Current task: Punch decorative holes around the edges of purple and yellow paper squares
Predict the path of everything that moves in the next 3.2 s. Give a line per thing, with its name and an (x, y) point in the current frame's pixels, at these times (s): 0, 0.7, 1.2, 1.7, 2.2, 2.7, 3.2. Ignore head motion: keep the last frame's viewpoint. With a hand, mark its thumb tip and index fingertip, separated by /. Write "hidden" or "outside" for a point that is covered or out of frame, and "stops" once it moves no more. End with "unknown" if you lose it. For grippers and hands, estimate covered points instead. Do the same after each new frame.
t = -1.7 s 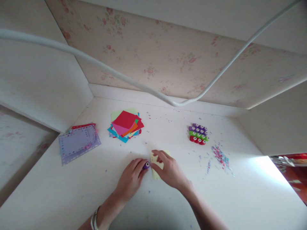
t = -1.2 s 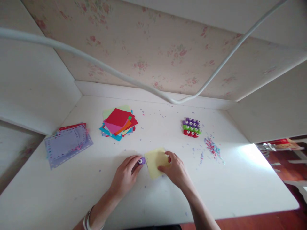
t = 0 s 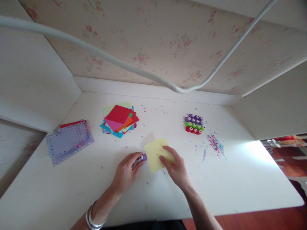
left hand: (142, 161)/(143, 155) (142, 161)/(143, 155) (144, 162)/(146, 155) (142, 163)/(144, 155) (142, 162)/(144, 154) (145, 158)/(146, 154) (145, 154)/(145, 158)
right hand: (162, 156)/(163, 149) (162, 156)/(163, 148) (159, 160)/(158, 152) (158, 164)/(154, 155) stops

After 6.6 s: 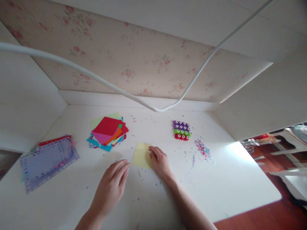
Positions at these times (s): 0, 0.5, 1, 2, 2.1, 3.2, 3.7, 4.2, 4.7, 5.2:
bunch of purple and green craft punches: (182, 128) (182, 128) (182, 128) (182, 128) (182, 128) (182, 128) (173, 124) (154, 117) (146, 113) (148, 113)
red craft punch: (186, 138) (186, 138) (186, 138) (186, 138) (186, 138) (187, 137) (176, 134) (169, 130) (160, 125) (151, 120)
red craft punch: (182, 137) (182, 137) (182, 137) (182, 137) (182, 137) (185, 136) (176, 131) (144, 117) (144, 117) (146, 120)
red craft punch: (177, 136) (177, 136) (177, 136) (177, 136) (177, 136) (180, 135) (171, 132) (151, 129) stops
left hand: (127, 170)/(132, 163) (131, 175)/(138, 167) (121, 149)/(123, 142) (112, 145)/(114, 138) (114, 144)/(115, 138) (178, 122)/(180, 121) (170, 120)/(171, 119) (149, 113)/(152, 112) (141, 108)/(144, 107) (150, 126)/(148, 122)
right hand: (153, 152)/(148, 148) (155, 152)/(150, 146) (154, 150)/(152, 145) (155, 149)/(152, 147) (156, 149)/(154, 146) (192, 124)/(190, 123) (182, 120)/(177, 121) (162, 112)/(158, 113) (155, 108)/(152, 108) (161, 116)/(158, 114)

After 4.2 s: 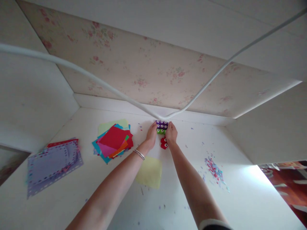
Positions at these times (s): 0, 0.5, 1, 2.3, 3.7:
bunch of purple and green craft punches: (162, 127) (154, 122) stops
red craft punch: (177, 144) (168, 138) (159, 132) (161, 131) (163, 132)
red craft punch: (164, 141) (164, 141) (157, 136) (156, 132) (158, 131)
red craft punch: (164, 146) (164, 146) (164, 146) (149, 137) (155, 130)
left hand: (157, 123)/(160, 122) (149, 117)/(153, 116) (158, 138)/(156, 133) (150, 139)/(151, 137) (158, 133)/(157, 127)
right hand: (171, 123)/(165, 123) (163, 118)/(160, 117) (169, 128)/(166, 125) (163, 136)/(159, 129) (163, 135)/(162, 129)

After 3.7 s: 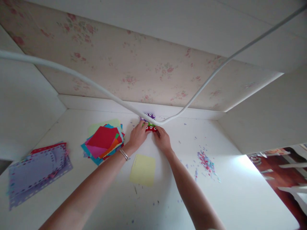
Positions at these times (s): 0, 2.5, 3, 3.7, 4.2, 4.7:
yellow paper square: (143, 170) (143, 170) (143, 170) (145, 170) (137, 179) (135, 174)
red craft punch: (155, 129) (155, 135) (155, 135) (155, 135) (152, 132) (153, 161)
right hand: (155, 132)/(154, 126) (162, 176)/(159, 176) (161, 177)/(156, 175) (159, 171)/(153, 167) (156, 135)/(152, 129) (155, 156)/(152, 153)

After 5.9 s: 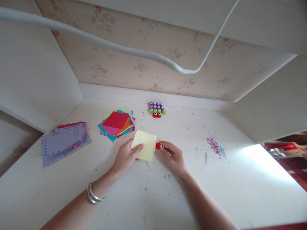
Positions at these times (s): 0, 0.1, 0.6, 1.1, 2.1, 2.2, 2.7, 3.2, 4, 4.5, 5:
yellow paper square: (144, 146) (144, 146) (145, 147) (146, 148) (147, 153) stops
red craft punch: (159, 146) (159, 146) (158, 147) (156, 151) (154, 152) (155, 152) (154, 152) (159, 153) (164, 150) (193, 136) (196, 134)
left hand: (144, 144)/(142, 143) (144, 144)/(142, 143) (144, 145)/(143, 144) (145, 150)/(141, 136) (148, 158)/(150, 150) (148, 159)/(150, 150) (148, 159)/(149, 151) (147, 158)/(149, 149) (142, 150)/(142, 142) stops
right hand: (161, 148)/(159, 144) (162, 148)/(159, 144) (161, 150)/(157, 145) (159, 148)/(156, 146) (155, 143)/(154, 148) (155, 144)/(153, 147) (155, 146)/(152, 142) (160, 144)/(156, 144) (162, 151)/(160, 146) (193, 139)/(189, 134) (202, 135)/(192, 122)

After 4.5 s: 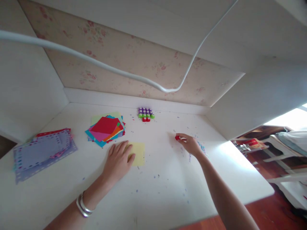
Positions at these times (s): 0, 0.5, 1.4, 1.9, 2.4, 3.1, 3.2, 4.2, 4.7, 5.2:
yellow paper square: (137, 154) (137, 154) (134, 155) (136, 155) (136, 155) (136, 155) (135, 155) (136, 156) (140, 159) (140, 159)
red craft punch: (148, 119) (148, 119) (149, 133) (150, 149) (149, 148) (148, 149) (148, 149) (147, 149) (147, 151) (146, 151)
left hand: (132, 154)/(133, 147) (132, 154)/(133, 147) (131, 156)/(133, 145) (133, 156)/(135, 146) (134, 154)/(136, 144) (135, 154)/(136, 147) (135, 155)/(136, 147) (135, 156)/(137, 147) (138, 159)/(141, 152) (140, 163)/(141, 153)
right hand: (179, 140)/(175, 136) (186, 136)/(177, 124) (148, 134)/(147, 134) (152, 148)/(150, 147) (151, 148)/(149, 146) (150, 149)/(147, 148) (150, 148)/(147, 147) (149, 148)/(146, 148) (149, 146)/(145, 147) (145, 146)/(142, 150)

